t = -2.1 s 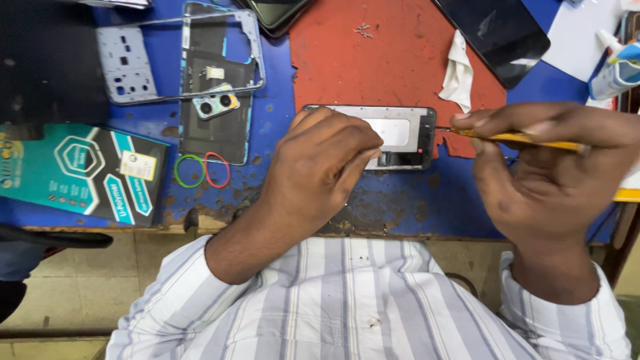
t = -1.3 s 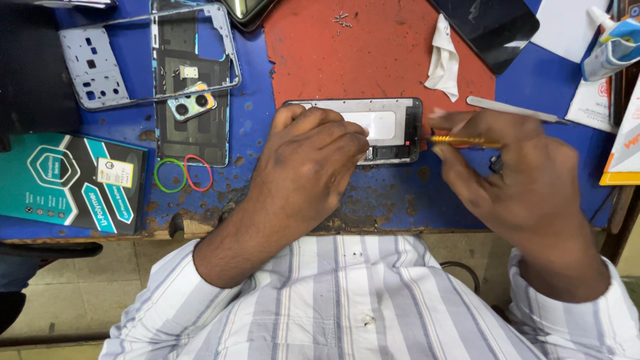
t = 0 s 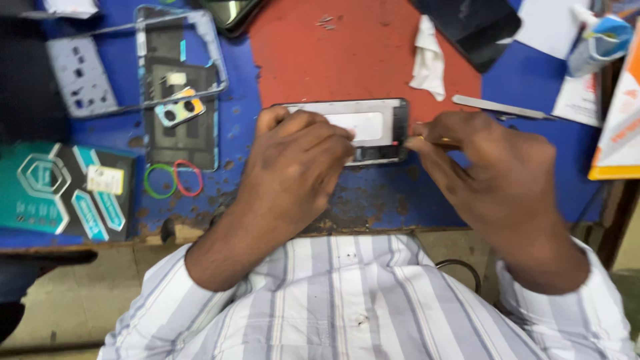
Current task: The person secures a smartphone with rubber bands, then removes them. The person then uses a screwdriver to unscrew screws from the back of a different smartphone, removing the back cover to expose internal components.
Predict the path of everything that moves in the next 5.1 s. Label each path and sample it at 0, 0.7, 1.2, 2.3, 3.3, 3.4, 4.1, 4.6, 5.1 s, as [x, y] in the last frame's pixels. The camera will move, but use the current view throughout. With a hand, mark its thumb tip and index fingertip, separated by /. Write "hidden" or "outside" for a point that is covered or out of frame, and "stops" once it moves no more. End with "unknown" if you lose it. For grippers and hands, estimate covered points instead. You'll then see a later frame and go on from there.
gold precision screwdriver: [450, 143] [491, 144] [430, 165] [363, 133] [346, 133] [350, 120] [313, 126] outside [415, 48]
left hand: [340, 160]/[346, 154] [353, 158]/[347, 148] [351, 159]/[341, 152] [312, 178]/[289, 95] [304, 175]/[268, 86] [305, 175]/[269, 87] [302, 176]/[270, 89] [307, 183]/[267, 94] [287, 157]/[262, 113]
right hand: [415, 142]/[443, 121] [443, 140]/[510, 126] [396, 165]/[450, 148] [339, 129]/[356, 121] [334, 121]/[361, 107] [325, 132]/[348, 114] [305, 132]/[319, 115] [381, 21]/outside [384, 70]/[447, 20]

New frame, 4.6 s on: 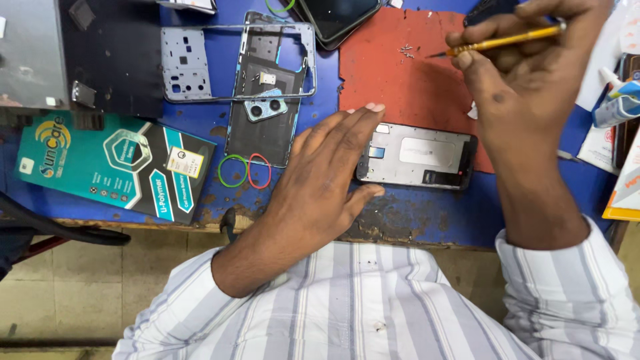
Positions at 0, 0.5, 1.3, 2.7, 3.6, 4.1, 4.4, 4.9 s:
gold precision screwdriver: [502, 41] [505, 88] [455, 145] hidden [376, 180] [379, 179] [408, 174] [468, 163]
left hand: [379, 191]/[372, 108] [374, 165]/[366, 124] [373, 168]/[369, 163] [361, 151]/[361, 153] [357, 144]/[357, 147] [357, 144]/[355, 148] [357, 145]/[355, 150] [372, 166]/[368, 161]
right hand: [467, 61]/[518, 30] [472, 102]/[538, 70] [426, 154]/[481, 126] [382, 194]/[400, 180] [369, 185]/[395, 177] [374, 188]/[389, 177] [362, 188]/[383, 173] [423, 168]/[471, 151]

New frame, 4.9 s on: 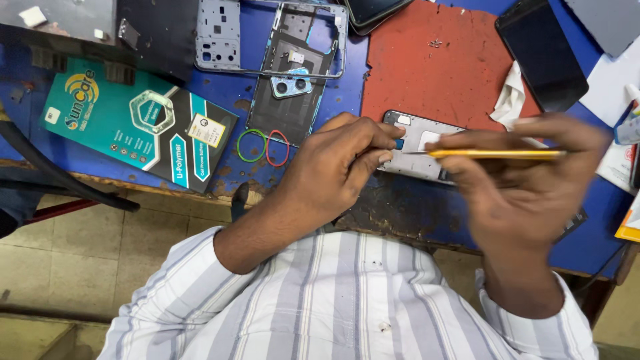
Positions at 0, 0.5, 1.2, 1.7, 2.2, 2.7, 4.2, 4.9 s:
gold precision screwdriver: [490, 154] [471, 171] [514, 157] [470, 123] [470, 119] [472, 102] [455, 126] [484, 185]
left hand: [390, 153]/[385, 147] [391, 164]/[388, 158] [392, 160]/[387, 150] [390, 171]/[393, 164] [387, 170]/[393, 164] [383, 170]/[398, 159] [389, 172]/[394, 167] [397, 171]/[389, 156]
right hand: [442, 158]/[495, 141] [441, 169]/[503, 156] [472, 145]/[542, 136] [443, 118]/[487, 103] [435, 116]/[460, 108] [431, 115]/[468, 97] [437, 129]/[462, 107] [455, 185]/[520, 176]

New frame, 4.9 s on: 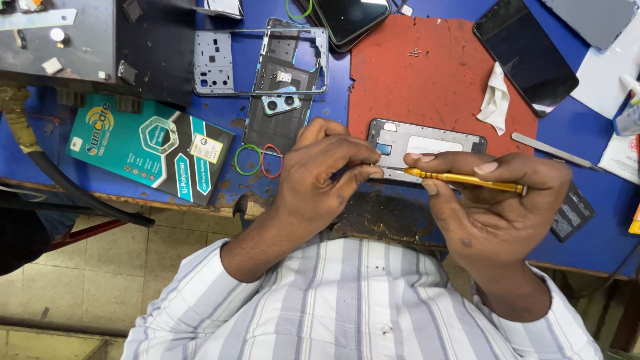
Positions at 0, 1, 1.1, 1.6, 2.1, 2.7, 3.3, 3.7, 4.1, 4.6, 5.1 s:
gold precision screwdriver: [460, 179] [451, 169] [449, 162] [476, 130] [462, 121] [473, 119] [467, 113] [461, 117] [464, 112] [459, 116] [460, 109]
left hand: [381, 172]/[372, 159] [388, 199]/[391, 118] [383, 195]/[387, 105] [377, 184]/[378, 97] stops
right hand: [434, 182]/[491, 167] [425, 167]/[458, 152] [430, 159]/[459, 148] [462, 129]/[491, 113] [442, 125]/[462, 114] [434, 117]/[466, 105] [432, 118]/[467, 104] [433, 119]/[464, 108] [429, 115]/[454, 99] [425, 114]/[453, 105] [428, 111]/[454, 106]

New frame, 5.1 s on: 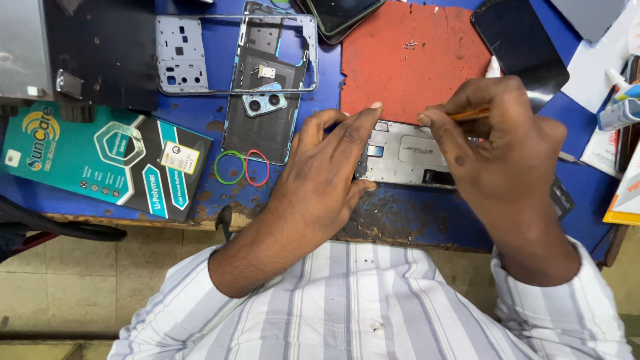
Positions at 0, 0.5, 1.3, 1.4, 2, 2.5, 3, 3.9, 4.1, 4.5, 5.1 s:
gold precision screwdriver: [465, 114] [523, 33] [534, 100] [528, 127] [538, 156] [541, 167] [534, 172] [527, 143] [527, 143] [523, 141] [529, 136]
left hand: [372, 190]/[374, 103] [376, 196]/[379, 107] [419, 152]/[414, 102] [433, 159]/[426, 122] [436, 167]/[438, 158] [433, 171]/[437, 162] [428, 169]/[430, 161] [408, 185]/[416, 180] stops
right hand: [430, 114]/[459, 111] [483, 47]/[554, 1] [493, 109]/[572, 90] [491, 129]/[570, 115] [507, 157]/[581, 142] [510, 167]/[584, 156] [499, 171]/[569, 168] [497, 139]/[545, 129] [500, 139]/[553, 128] [489, 134]/[544, 125] [487, 134]/[532, 125]

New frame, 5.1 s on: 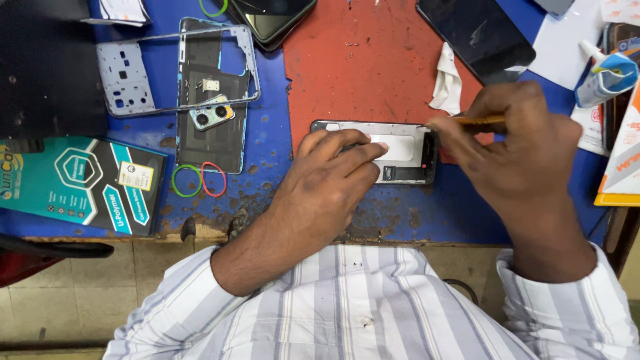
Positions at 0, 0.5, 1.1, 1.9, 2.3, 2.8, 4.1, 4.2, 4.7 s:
gold precision screwdriver: [476, 121] [476, 116] [473, 121] [474, 169] [450, 190] [485, 165] [434, 123] [430, 129] [431, 123]
left hand: [363, 184]/[370, 176] [362, 186]/[368, 177] [364, 185]/[370, 175] [376, 183]/[370, 174] [374, 186]/[369, 175] [369, 178]/[364, 169] [357, 183]/[363, 174] stops
right hand: [436, 123]/[476, 109] [433, 120]/[476, 102] [431, 119]/[464, 101] [444, 165]/[511, 151] [421, 192]/[481, 181] [449, 155]/[506, 151] [409, 131]/[438, 115] [407, 127]/[435, 112] [404, 123]/[435, 110]

